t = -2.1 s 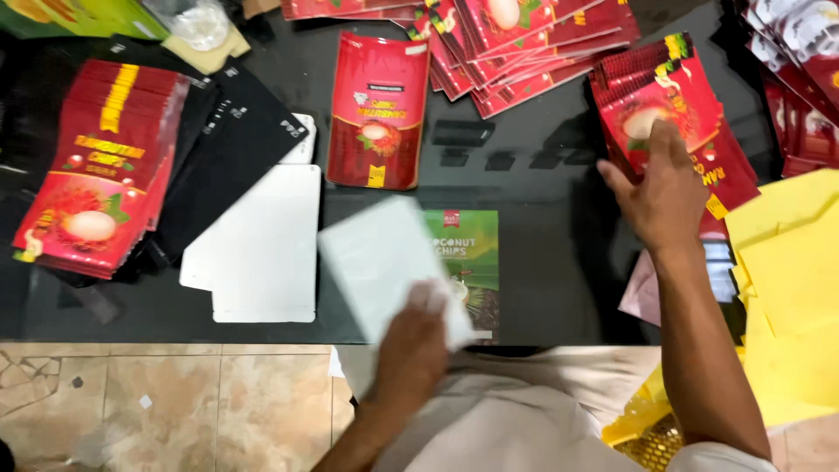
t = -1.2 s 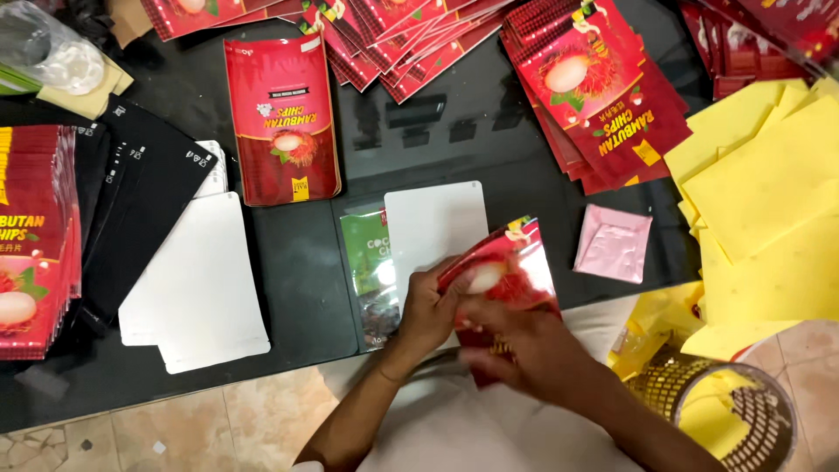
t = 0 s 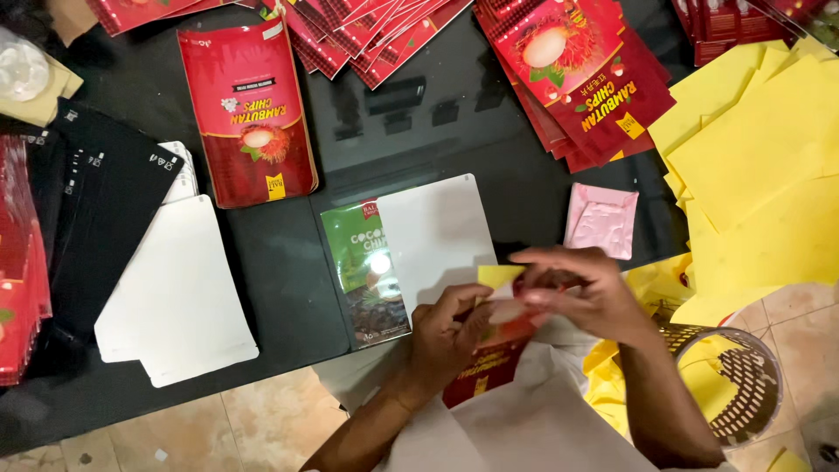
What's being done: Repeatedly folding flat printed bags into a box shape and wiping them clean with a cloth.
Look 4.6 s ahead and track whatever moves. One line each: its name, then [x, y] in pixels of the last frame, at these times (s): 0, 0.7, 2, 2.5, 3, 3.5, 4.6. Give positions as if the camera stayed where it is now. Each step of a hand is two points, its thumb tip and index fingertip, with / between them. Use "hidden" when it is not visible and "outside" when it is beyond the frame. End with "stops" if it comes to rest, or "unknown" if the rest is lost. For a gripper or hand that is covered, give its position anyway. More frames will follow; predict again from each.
white blank pouch: [438, 243] [438, 243] [438, 243] [438, 243] [436, 260] [463, 268] [441, 260]
red rambutan chips front label: [490, 344] [465, 324] [441, 251] [440, 260] [443, 261] [471, 261] [437, 257]
left hand: [489, 308]/[488, 293] [393, 269]/[398, 272] [378, 204]/[385, 224] [375, 207]/[382, 227] [378, 203]/[362, 225] [420, 320]/[408, 262] [433, 293]/[398, 236]
right hand: [524, 291]/[516, 251] [548, 272]/[516, 231] [472, 185]/[467, 178] [473, 189]/[470, 181] [469, 189]/[468, 183] [415, 224]/[442, 210] unknown

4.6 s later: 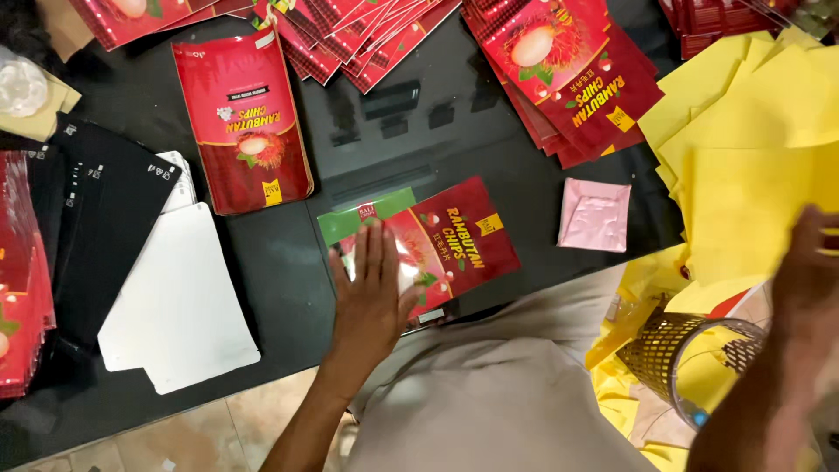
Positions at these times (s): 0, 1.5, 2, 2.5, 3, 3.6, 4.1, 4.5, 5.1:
white blank pouch: [430, 252] [438, 202] [425, 204] [426, 204] [433, 211] [437, 198] [444, 197] [434, 206] [446, 235]
red rambutan chips front label: [430, 252] [447, 203] [436, 202] [436, 201] [440, 208] [441, 197] [446, 199] [440, 203] [448, 234]
folded pink cloth: [594, 215] [489, 291] [449, 251] [409, 200] [401, 186] [439, 158] [516, 296] [411, 225] [515, 286]
left hand: [428, 288]/[391, 233] [487, 309]/[484, 302] [486, 308]/[490, 291] [487, 308]/[493, 290] [487, 309]/[498, 286] [482, 291]/[482, 261] [458, 284]/[416, 175] [413, 165]/[410, 163] [465, 251]/[469, 213]

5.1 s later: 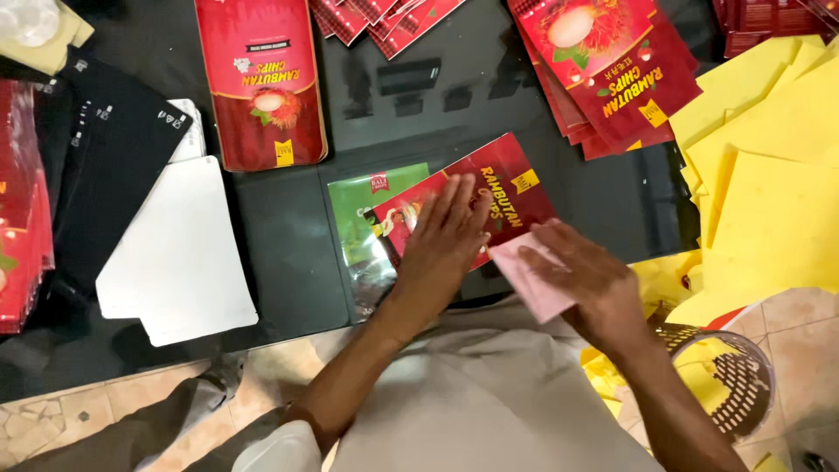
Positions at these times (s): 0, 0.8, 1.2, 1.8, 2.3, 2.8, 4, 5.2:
white blank pouch: [465, 216] [447, 208] [438, 209] [440, 213] [463, 231] [448, 261] [440, 205] [440, 205]
red rambutan chips front label: [465, 216] [447, 208] [438, 209] [440, 213] [463, 231] [448, 261] hidden hidden
folded pink cloth: [532, 275] [482, 244] [556, 236] [499, 144] [643, 207] stops
red rambutan chips back label: [262, 79] [262, 79] [262, 79] [262, 79] [262, 79] [262, 79] [329, 69] [486, 312]
left hand: [481, 236]/[491, 196] [462, 279]/[407, 186] [517, 219]/[486, 151] [522, 224]/[484, 149] [539, 249]/[501, 171] [407, 321]/[408, 280] [379, 174]/[377, 181] [465, 259]/[484, 253]
right hand: [545, 270]/[515, 252] [493, 243]/[476, 225] [572, 258]/[542, 224] [518, 152]/[488, 137] [557, 244]/[590, 178] [470, 263]/[465, 194] [497, 261]/[496, 216] [477, 236]/[485, 223]

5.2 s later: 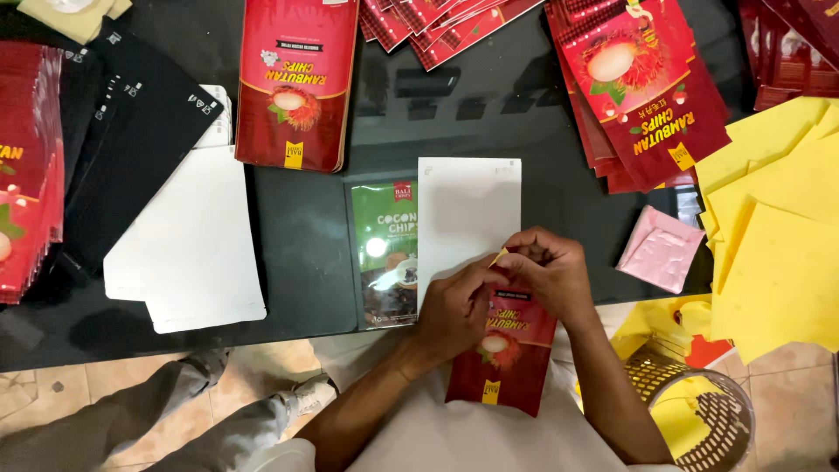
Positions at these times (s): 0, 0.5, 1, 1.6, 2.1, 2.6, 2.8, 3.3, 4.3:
white blank pouch: [468, 229] [468, 229] [468, 229] [468, 229] [468, 229] [468, 229] [479, 239] [538, 263] [501, 245]
red rambutan chips back label: [505, 338] [506, 341] [515, 349] [472, 241] [472, 230] [478, 235] [480, 241] [486, 273] [459, 249]
yellow backing sheet: hidden [513, 262] [578, 299] hidden hidden hidden hidden [503, 216] [773, 281]
left hand: [488, 283]/[507, 279] [496, 287]/[503, 272] [442, 273]/[447, 267] [423, 169]/[419, 187] [419, 164]/[420, 182] [422, 165]/[420, 185] [426, 161]/[403, 178] [452, 308]/[445, 245] [483, 275]/[470, 222]
right hand: [498, 259]/[507, 247] [525, 281]/[526, 240] [528, 329]/[526, 311] [519, 187]/[526, 160] [517, 181]/[511, 168] [521, 182]/[512, 169] [515, 184]/[509, 171] [455, 184]/[494, 186] [717, 352]/[692, 300]

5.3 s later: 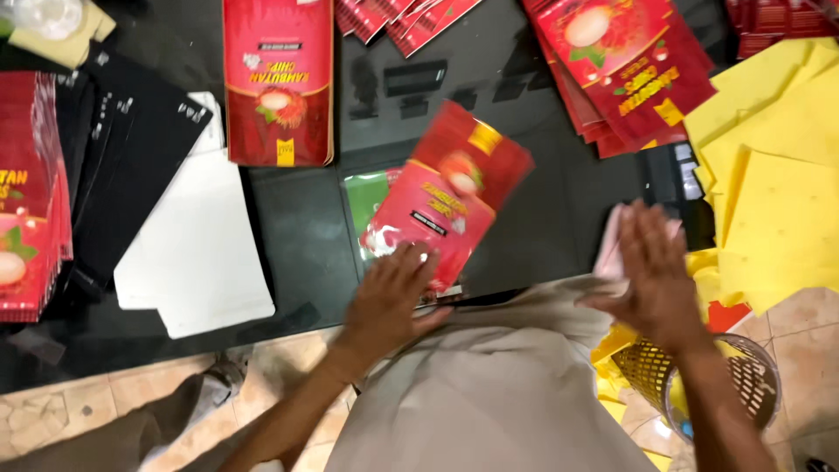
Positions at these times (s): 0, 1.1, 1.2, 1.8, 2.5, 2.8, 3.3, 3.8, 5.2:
white blank pouch: [446, 199] [470, 176] [471, 172] [471, 178] [470, 176] [469, 173] [465, 181] [463, 184] [431, 215]
folded pink cloth: [629, 243] [463, 244] [438, 143] [415, 151] [491, 303] [492, 219] [517, 263] [480, 153] [545, 264]
red rambutan chips back label: [446, 199] [468, 175] [468, 171] [468, 178] [468, 177] [470, 172] [466, 177] [462, 181] [434, 208]
left hand: [451, 313]/[441, 257] [493, 295]/[499, 289] [504, 289]/[513, 268] [507, 295]/[517, 275] [463, 269]/[432, 170] [460, 275]/[430, 168] [507, 294]/[513, 277] [543, 264]/[523, 208] [470, 228]/[442, 167]
right hand: [593, 297]/[617, 215] [468, 245]/[451, 221] [459, 145]/[446, 141] [430, 178]/[409, 150] [506, 297]/[477, 291] [505, 210]/[477, 205] [518, 261]/[501, 242] [504, 159]/[480, 143] [583, 276]/[518, 244]

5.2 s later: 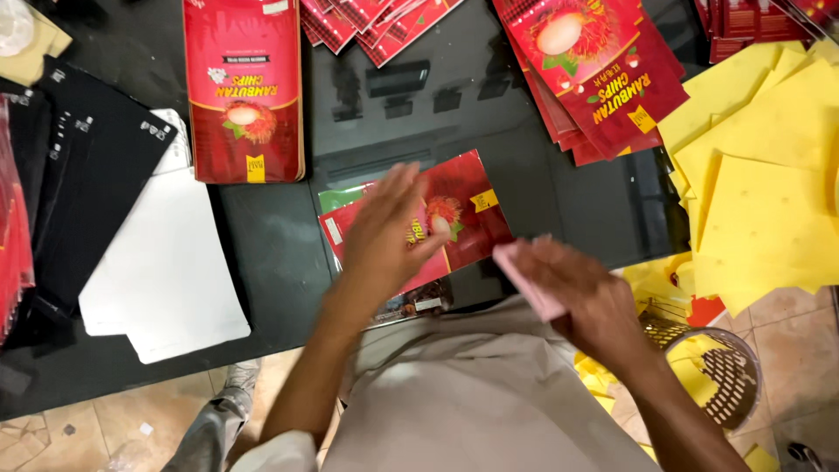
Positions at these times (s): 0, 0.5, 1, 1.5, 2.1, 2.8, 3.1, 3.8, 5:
white blank pouch: [417, 226] [423, 231] [436, 245] [425, 195] outside stops
red rambutan chips front label: hidden hidden hidden [425, 195] outside stops
folded pink cloth: [528, 281] [490, 164] [596, 269] [616, 215] stops
red rambutan chips back label: [417, 226] [420, 229] [430, 249] hidden hidden hidden hidden hidden hidden
white blank pouch: [180, 269] [180, 269] [180, 269] [180, 269] [350, 266] [425, 237] [416, 202] stops
red rambutan chips front label: [596, 72] [596, 72] [596, 72] [596, 72] [584, 57] [547, 97] [472, 282] [471, 326] [447, 232]
left hand: [453, 245]/[424, 184] [494, 253]/[463, 170] [493, 307]/[488, 222] [293, 259]/[298, 234] [387, 305]/[387, 276] [479, 264]/[457, 201] [436, 237]/[455, 219] [465, 260]/[463, 263] [386, 176]/[386, 196]
right hand: [567, 292]/[501, 263] [504, 175]/[466, 154] [604, 280]/[584, 252] [439, 221]/[452, 224] [525, 61]/[570, 24] [555, 132]/[571, 166] [459, 284]/[460, 226] [472, 250]/[477, 241] [485, 178]/[492, 162]

